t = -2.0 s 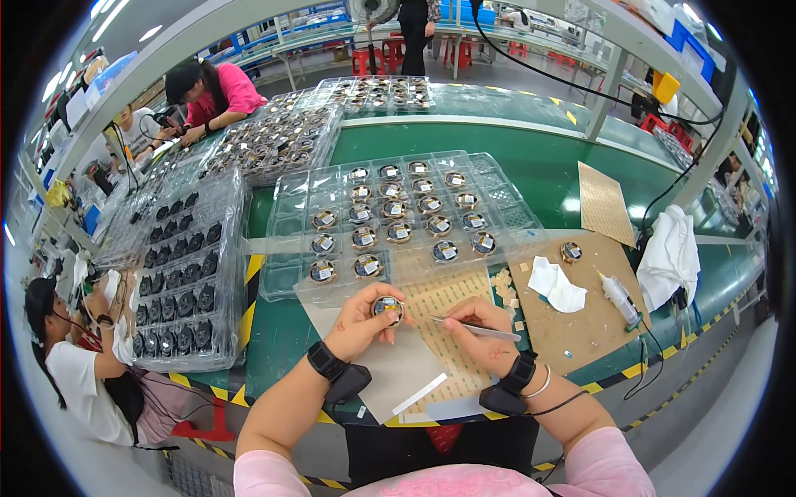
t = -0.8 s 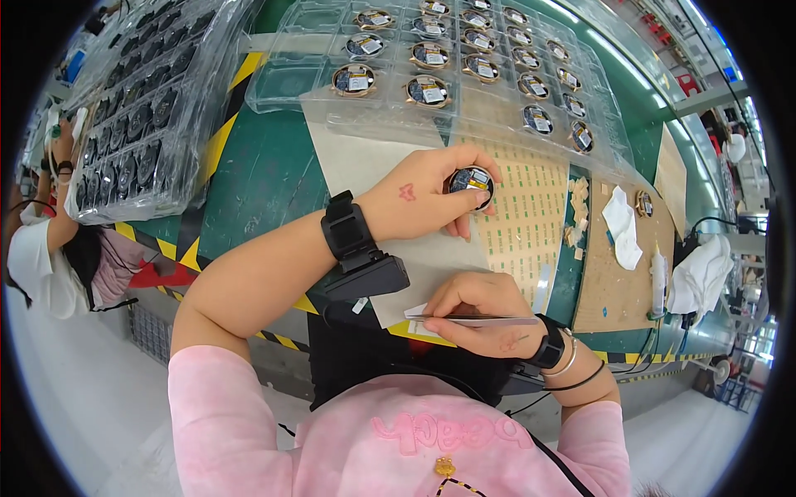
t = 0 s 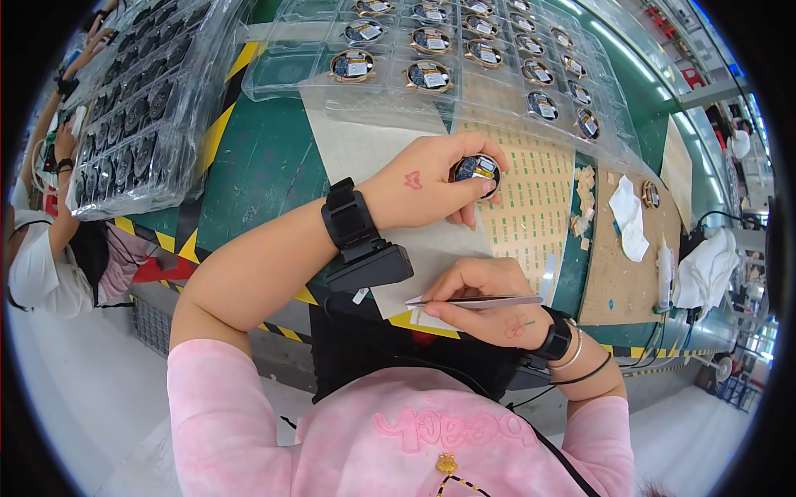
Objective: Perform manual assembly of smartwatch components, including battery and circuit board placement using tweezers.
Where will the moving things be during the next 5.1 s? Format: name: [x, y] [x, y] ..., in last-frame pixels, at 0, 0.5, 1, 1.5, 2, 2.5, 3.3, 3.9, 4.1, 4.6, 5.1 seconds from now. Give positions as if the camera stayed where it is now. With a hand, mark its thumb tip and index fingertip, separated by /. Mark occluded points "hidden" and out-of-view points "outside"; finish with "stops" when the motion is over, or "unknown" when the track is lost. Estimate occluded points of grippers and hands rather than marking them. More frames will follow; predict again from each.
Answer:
open round smartwatch case: [476, 175] [477, 176] [475, 177] [472, 175] [478, 198] [483, 218] stops
metal tweezers: [478, 301] [477, 301] [476, 301] [497, 305] [568, 236] [558, 244] [550, 255] stops
small grey adhesive patch: hidden hidden hidden [409, 315] [506, 200] [492, 202] [488, 204] stops
left hand: [486, 187]/[502, 172] [491, 188]/[505, 172] [490, 188]/[504, 171] [485, 187]/[500, 172] [480, 203]/[505, 185] [483, 215]/[504, 189] [474, 212]/[500, 195] [472, 213]/[501, 194] [472, 213]/[500, 194] [473, 208]/[501, 196] [474, 207]/[502, 195]
right hand: [433, 309]/[443, 302] [433, 310]/[443, 302] [431, 311]/[441, 304] [454, 315]/[465, 307] [553, 227]/[560, 223] [529, 238]/[549, 224] [519, 247]/[543, 238] unknown

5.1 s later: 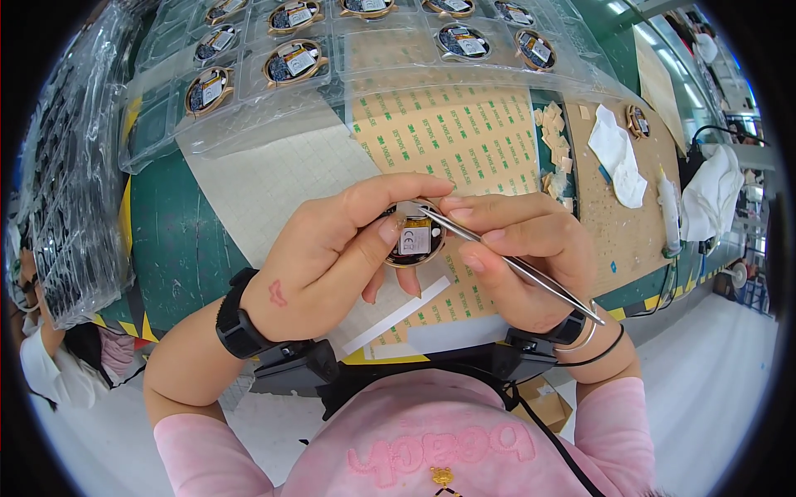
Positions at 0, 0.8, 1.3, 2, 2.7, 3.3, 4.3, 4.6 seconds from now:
metal tweezers: [511, 262] [512, 260] [516, 242] [519, 247] [517, 249] [517, 255] [507, 270] [506, 269]

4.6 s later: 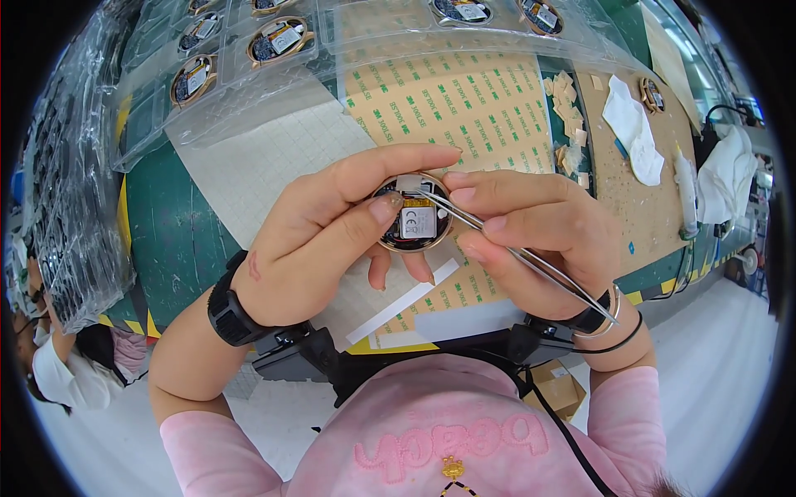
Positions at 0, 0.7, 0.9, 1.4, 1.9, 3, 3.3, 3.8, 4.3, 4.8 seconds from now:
metal tweezers: [519, 251] [517, 250] [516, 246] [518, 240] [514, 238] [521, 232] stops
left hand: [384, 196]/[433, 153] [393, 180]/[439, 154] [391, 181]/[438, 158] [390, 179]/[440, 156] [394, 176]/[438, 151] [398, 183]/[439, 152] [394, 178]/[435, 148] [394, 176]/[436, 145] [398, 177]/[436, 147] [393, 187]/[433, 144]

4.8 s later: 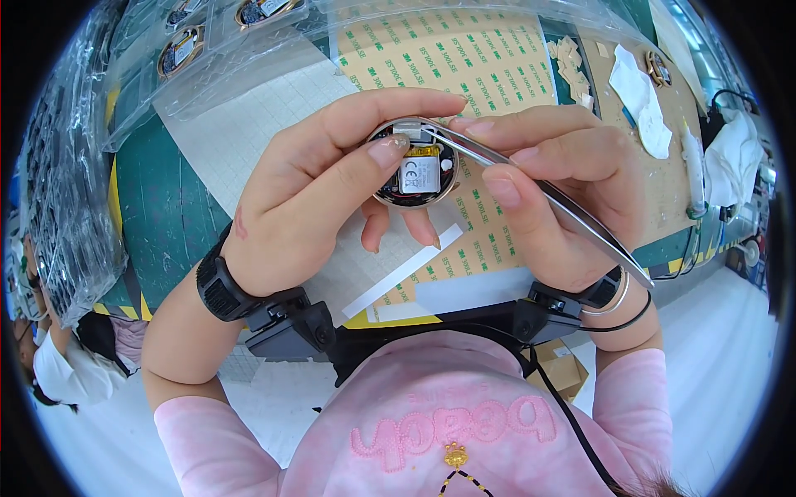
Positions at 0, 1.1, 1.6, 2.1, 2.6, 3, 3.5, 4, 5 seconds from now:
open round smartwatch case: [414, 163] [418, 164] [416, 164] [417, 165] [421, 173] [419, 166] [418, 166] [409, 159] [370, 104]
metal tweezers: [539, 188] [527, 198] [527, 198] [526, 198] [525, 205] [526, 200] [526, 199] [550, 188] [582, 120]
small grey adhesive patch: [408, 130] [414, 135] [411, 134] [412, 134] [417, 144] [415, 137] [412, 136] [403, 127] hidden
left hand: [389, 140]/[433, 99] [380, 150]/[442, 102] [381, 149]/[437, 99] [383, 151]/[438, 100] [386, 153]/[444, 108] [382, 150]/[445, 100] [385, 149]/[438, 104] [388, 135]/[436, 98] [352, 82]/[394, 61]
right hand: [492, 181]/[531, 162] [471, 198]/[501, 178] unknown

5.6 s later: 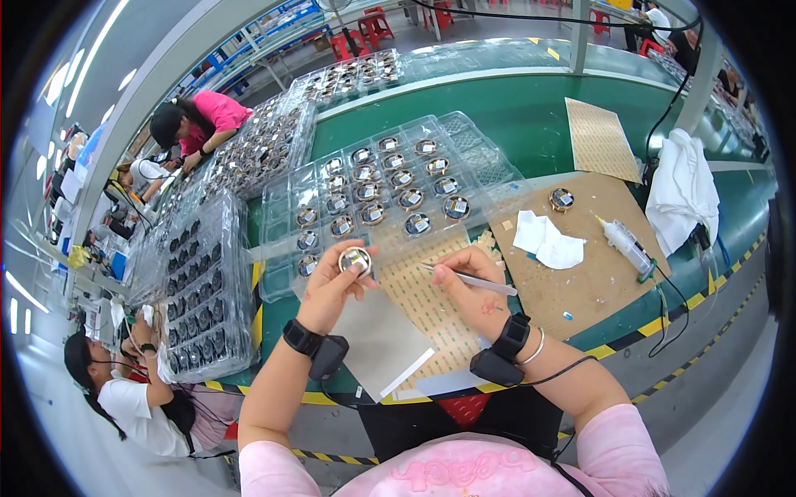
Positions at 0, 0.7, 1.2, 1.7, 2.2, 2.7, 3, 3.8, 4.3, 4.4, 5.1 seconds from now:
open round smartwatch case: [354, 262] [380, 239] stops
open round smartwatch case: [372, 214] [372, 214] [361, 206] [367, 281] [386, 302] [392, 311] [385, 297] [403, 293] stops
metal tweezers: [469, 280] [466, 285] [466, 283] [473, 278] [467, 281] [456, 291] [443, 332] [423, 379] stops
left hand: [358, 265]/[366, 247] [363, 221]/[354, 211] [359, 209]/[356, 206] [359, 274]/[366, 272] [391, 303]/[396, 283] [397, 312]/[404, 291] [391, 299]/[393, 277] [407, 300]/[412, 280] stops
right hand: [437, 273]/[443, 269] [433, 275]/[439, 271] [433, 274]/[439, 271] [440, 271]/[445, 269] [443, 274]/[449, 269] [439, 287]/[450, 277] [422, 345]/[432, 334] [400, 396]/[404, 385] stops

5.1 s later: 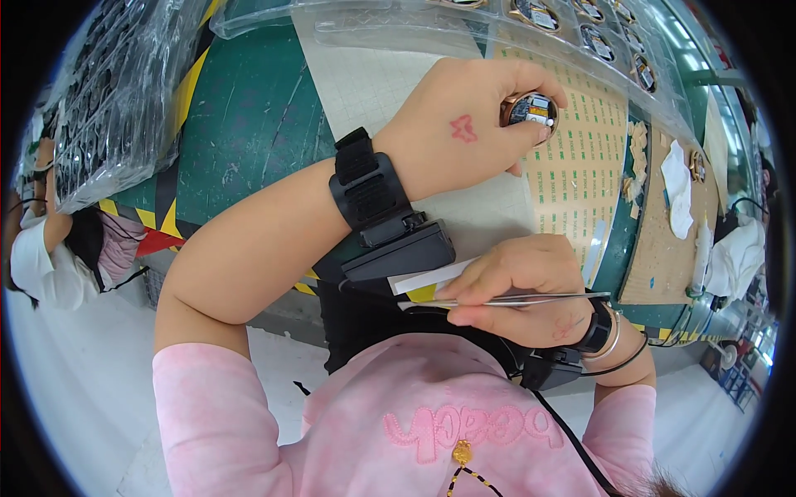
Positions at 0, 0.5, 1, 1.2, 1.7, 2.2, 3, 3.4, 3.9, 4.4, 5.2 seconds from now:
open round smartwatch case: [530, 116] [538, 150] [539, 170] [535, 170] [535, 172] [536, 173] [536, 175] [535, 175] [536, 175] [533, 174] [560, 170]
metal tweezers: [512, 299] [632, 206] [628, 203] [626, 205] [623, 210] [622, 212] [621, 213] [622, 214] [621, 216] [604, 229] [621, 224]
small grey adhesive patch: [407, 304] [556, 148] [555, 151] [552, 150] [548, 152] [548, 153] [548, 153] [547, 154] [546, 153] [541, 148] hidden
left hand: [539, 135]/[559, 109] [541, 165]/[558, 118] [540, 158]/[556, 140] [526, 162]/[547, 138] [523, 163]/[549, 142] [530, 158]/[549, 140] [522, 154]/[548, 137] [526, 154]/[549, 137] [526, 153]/[550, 139] [526, 145]/[545, 142] [554, 151]/[578, 162]
right hand: [454, 311]/[475, 300] [619, 195]/[631, 184] [622, 194]/[624, 188] [616, 198]/[622, 190] [605, 203]/[619, 196] [600, 204]/[617, 200] [599, 205]/[619, 202] [596, 205]/[616, 201] [593, 207]/[613, 201] [571, 216]/[606, 203] [598, 205]/[610, 201]

